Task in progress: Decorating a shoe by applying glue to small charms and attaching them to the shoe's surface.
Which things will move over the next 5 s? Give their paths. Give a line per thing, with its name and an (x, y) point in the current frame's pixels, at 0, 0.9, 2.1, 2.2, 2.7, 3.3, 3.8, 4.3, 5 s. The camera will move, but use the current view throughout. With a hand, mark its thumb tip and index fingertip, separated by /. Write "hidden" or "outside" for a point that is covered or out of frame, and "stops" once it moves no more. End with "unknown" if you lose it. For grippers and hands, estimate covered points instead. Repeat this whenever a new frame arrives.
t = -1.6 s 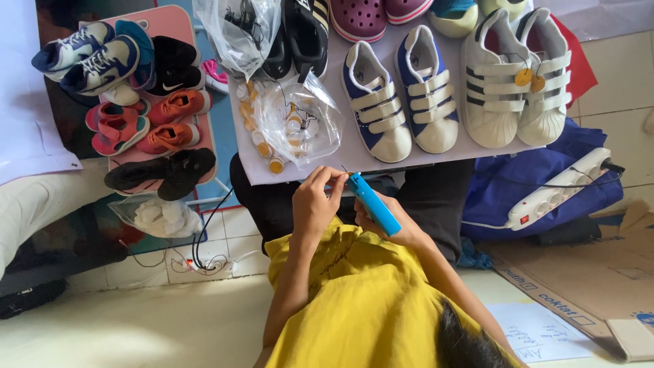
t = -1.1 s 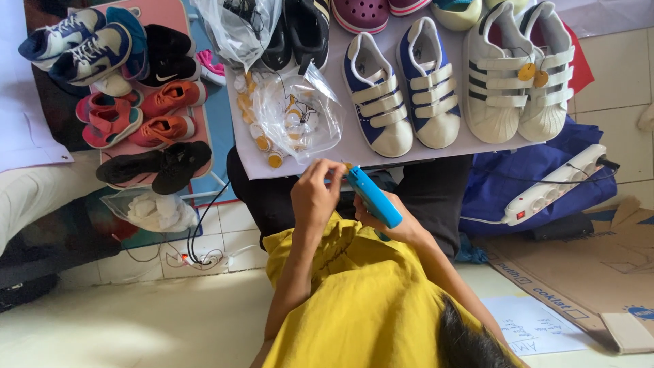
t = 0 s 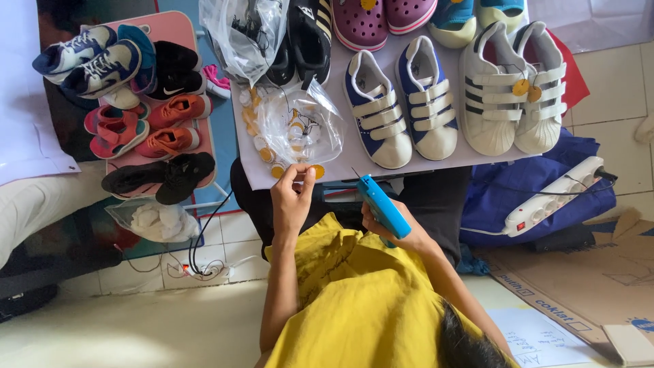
blue tagging gun: (383, 205) (384, 205) (356, 121) (364, 102) (377, 85) (343, 100) (336, 108) (327, 112) (320, 114)
right hand: (361, 225)/(366, 223) (363, 225)/(367, 224) (360, 147)/(369, 117) (374, 131)/(380, 100) (379, 117)/(389, 75) (338, 124)/(344, 94) (339, 132)/(341, 97) (334, 141)/(332, 100) (338, 151)/(329, 137)

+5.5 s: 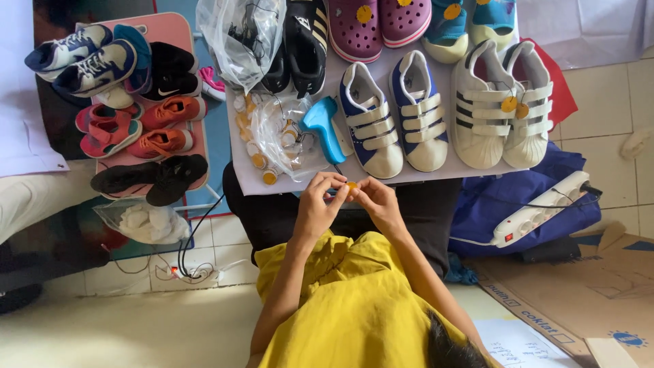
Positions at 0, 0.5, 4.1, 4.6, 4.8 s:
round yellow tag: (352, 187) (382, 193) (414, 172) stops
left hand: (349, 189)/(346, 191) (308, 128)/(295, 112) unknown
right hand: (350, 191)/(351, 190) (383, 194)/(383, 196) (417, 175)/(411, 173) stops

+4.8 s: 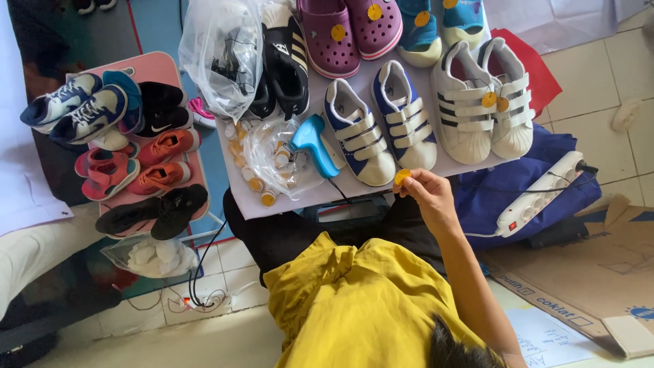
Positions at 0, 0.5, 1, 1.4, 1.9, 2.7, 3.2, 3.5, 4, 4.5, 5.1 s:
round yellow tag: (403, 177) (400, 176) (376, 182) (373, 183) (354, 200) (345, 212) (320, 197) (334, 209) (371, 227) (377, 233) (360, 211)
right hand: (406, 178)/(400, 178) (405, 177)/(399, 177) (381, 183)/(375, 183) (375, 183)/(370, 184) (355, 201)/(353, 200) (371, 215)/(363, 182) (372, 222)/(358, 205) (369, 226)/(358, 224) (371, 211)/(359, 204) (369, 212)/(365, 208) (389, 203)/(385, 193)

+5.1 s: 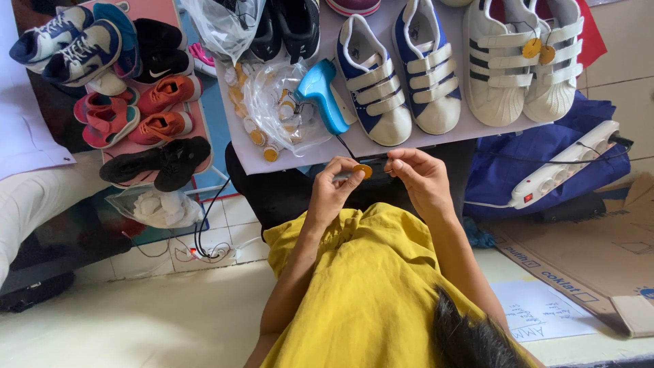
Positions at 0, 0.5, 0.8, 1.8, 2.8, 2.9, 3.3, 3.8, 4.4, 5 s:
round yellow tag: (363, 171) (358, 166) (357, 162) (351, 163) (356, 165) (356, 165) (359, 167) (362, 166) (363, 167) (369, 166)
thin black tag string: (378, 159) (375, 158) (374, 157) (360, 159) hidden hidden hidden hidden hidden hidden
left hand: (364, 173)/(363, 173) (359, 167)/(356, 170) (353, 164)/(361, 158) (347, 167)/(345, 164) (351, 170)/(352, 167) (352, 169)/(353, 168) (354, 170)/(355, 168) (356, 170)/(357, 169) (357, 170)/(359, 169) (364, 170)/(368, 169)
right hand: (395, 163)/(392, 152) (395, 165)/(392, 163) (391, 166)/(390, 162) (361, 166)/(360, 167) (360, 169)/(362, 169) (361, 169)/(363, 169) (362, 170)/(364, 169) (362, 172)/(365, 172) stops

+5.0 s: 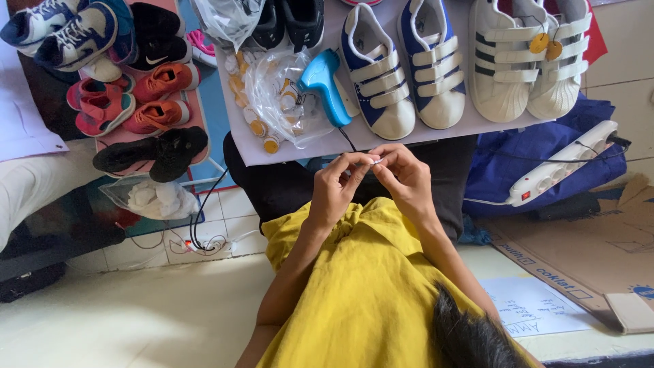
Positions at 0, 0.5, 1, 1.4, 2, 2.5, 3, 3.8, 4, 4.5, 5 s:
round yellow tag: (375, 160) (376, 159) (372, 160) (368, 162) (368, 167) (369, 168) (369, 169) (369, 169) (366, 168) (369, 178) (372, 179)

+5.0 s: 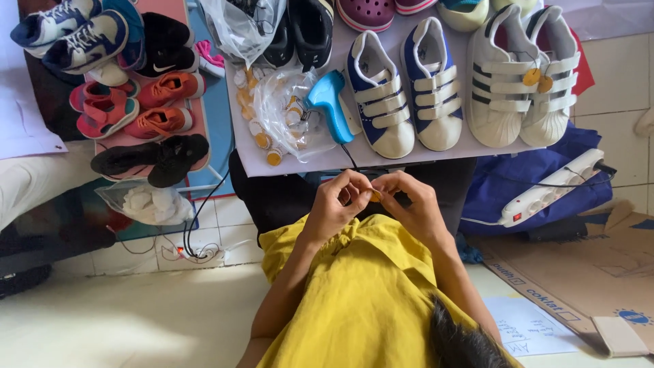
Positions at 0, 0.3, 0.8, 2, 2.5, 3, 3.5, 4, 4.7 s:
round yellow tag: (375, 194) (378, 194) (380, 195) (422, 167) (423, 177) (419, 174) (421, 164) (418, 178) (415, 174)
thin black tag string: hidden hidden (389, 180) (390, 167) stops
left hand: (371, 192)/(369, 189) (375, 194)/(368, 188) (377, 194)/(377, 189) (344, 176)/(344, 178) (341, 171)/(340, 172) (338, 168)/(345, 172) (339, 169)/(345, 172) (346, 174)/(350, 177) (344, 173)/(347, 175)
right hand: (377, 193)/(376, 188) (381, 193)/(379, 188) (410, 175)/(408, 173) (464, 159)/(462, 154) (459, 161)/(456, 155) (456, 164)/(453, 158) (473, 158)/(471, 151) (447, 161)/(452, 156) (443, 159)/(444, 153)

